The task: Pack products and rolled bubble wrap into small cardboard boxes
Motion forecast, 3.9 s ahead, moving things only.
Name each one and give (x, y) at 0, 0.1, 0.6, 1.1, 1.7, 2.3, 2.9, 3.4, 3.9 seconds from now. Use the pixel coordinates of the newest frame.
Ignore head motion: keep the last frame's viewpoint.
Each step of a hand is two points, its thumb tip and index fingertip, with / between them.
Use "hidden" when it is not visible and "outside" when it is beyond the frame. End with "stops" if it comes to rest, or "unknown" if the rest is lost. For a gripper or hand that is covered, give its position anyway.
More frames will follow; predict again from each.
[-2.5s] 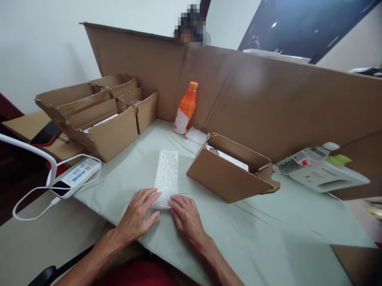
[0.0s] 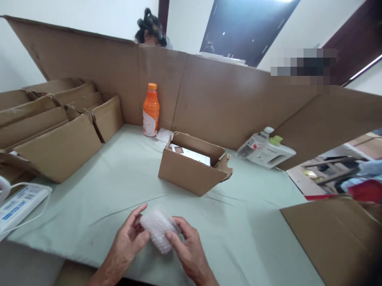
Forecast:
folded bubble wrap strip: (159, 228) (177, 211) (223, 165) (215, 165) (220, 171) (187, 180) (159, 188) hidden hidden
small cardboard box with white product carton: (192, 165) (192, 165) (195, 166) (193, 166) (197, 172) (162, 176) (156, 167) (125, 130) (117, 119)
left hand: (147, 226)/(146, 205) (147, 210)/(146, 194) (165, 184)/(161, 165) (164, 184)/(160, 167) (172, 188)/(165, 173) (135, 181)/(132, 171) (126, 169)/(126, 165) (109, 164)/(109, 161) (111, 165)/(112, 162)
right hand: (169, 230)/(166, 225) (187, 215)/(183, 208) (229, 159)/(227, 164) (223, 159)/(219, 160) (213, 195)/(213, 192) (177, 210)/(177, 197) (157, 199)/(160, 191) (128, 154)/(134, 143) (121, 152)/(125, 144)

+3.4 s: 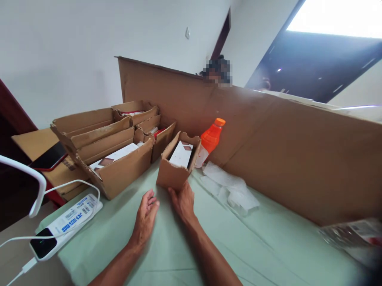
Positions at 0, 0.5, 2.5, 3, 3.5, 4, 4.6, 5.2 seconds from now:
small cardboard box with white product carton: (179, 161) (172, 147) stops
small cardboard box with purple tissue packs: hidden hidden hidden outside outside (228, 237) (226, 236) outside
bubble wrap sheet: hidden hidden hidden hidden hidden (247, 194) (273, 206) outside
left hand: (156, 199)/(154, 191) (158, 200)/(155, 192) (174, 276)/(176, 262) outside/(190, 255) (199, 275)/(191, 249) (189, 241)/(182, 224) (186, 239)/(181, 224) outside
right hand: (172, 188)/(181, 176) (164, 181)/(169, 172) unknown

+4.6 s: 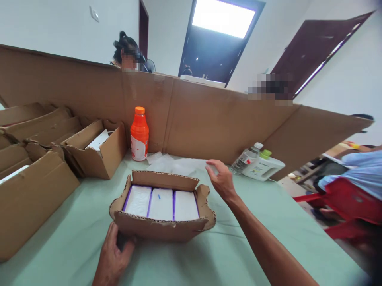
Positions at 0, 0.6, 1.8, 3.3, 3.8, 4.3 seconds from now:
small cardboard box with purple tissue packs: (162, 208) (166, 235) stops
bubble wrap sheet: (190, 166) outside (165, 285) (166, 212) (170, 205) (169, 214)
left hand: (132, 232)/(127, 220) outside outside/(143, 282) (145, 220)/(135, 226) (145, 194)/(133, 209) (137, 207)/(138, 206)
right hand: (208, 167)/(205, 164) outside outside/(182, 274) (200, 216)/(199, 225) (190, 204)/(205, 221) (207, 198)/(201, 206)

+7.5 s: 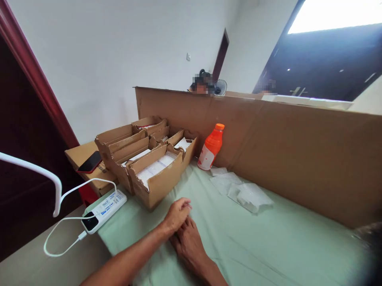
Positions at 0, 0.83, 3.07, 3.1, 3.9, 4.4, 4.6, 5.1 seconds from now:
folded bubble wrap strip: hidden hidden (176, 151) (176, 149) (223, 184) stops
bubble wrap sheet: (156, 168) (156, 175) hidden hidden (254, 200) stops
small bubble wrap roll: hidden hidden hidden hidden hidden hidden (165, 140) (225, 155)
left hand: (192, 208)/(192, 204) (181, 198)/(185, 195) stops
right hand: (171, 231)/(170, 223) (160, 162)/(162, 163) (174, 143)/(177, 143) (174, 143)/(177, 143) (205, 139)/(202, 140) (159, 140)/(160, 138) (161, 135)/(162, 134) (231, 158)/(229, 156)

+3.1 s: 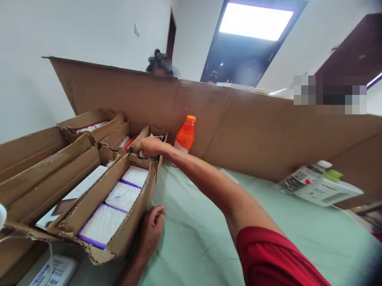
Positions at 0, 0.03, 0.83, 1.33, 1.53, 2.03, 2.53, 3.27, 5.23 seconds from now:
folded bubble wrap strip: (143, 153) (144, 150) (201, 176) stops
small bubble wrap roll: hidden hidden hidden hidden (126, 140) (199, 147) hidden hidden (193, 163)
folded bubble wrap square: hidden hidden (110, 161) (110, 161) (110, 161) (110, 161) (110, 161) (195, 149) (218, 162)
left hand: (163, 213)/(166, 209) (163, 213)/(166, 209) (163, 213)/(167, 208) (165, 212)/(169, 206) (165, 212)/(169, 208) (163, 214)/(167, 209) (161, 212)/(167, 208) (162, 214)/(167, 208) (81, 144)/(65, 154)
right hand: (140, 146)/(143, 145) (140, 146)/(143, 145) (179, 134)/(174, 136) (116, 142)/(117, 138) (117, 135)/(119, 133) (208, 151)/(205, 149) (120, 148)/(110, 151) (210, 145)/(207, 145) (168, 194)/(163, 195)

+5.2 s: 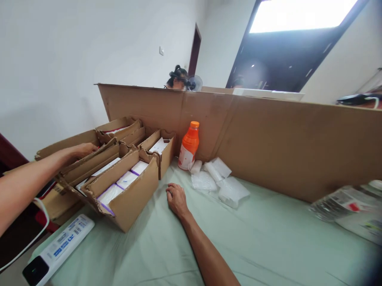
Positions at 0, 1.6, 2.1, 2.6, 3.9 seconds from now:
loosely rolled bubble wrap: hidden hidden (114, 127) (169, 134) (200, 166)
right hand: (168, 192)/(165, 192) (123, 123)/(123, 121) (114, 132)/(117, 130) (168, 136)/(170, 131) (145, 178)/(143, 181)

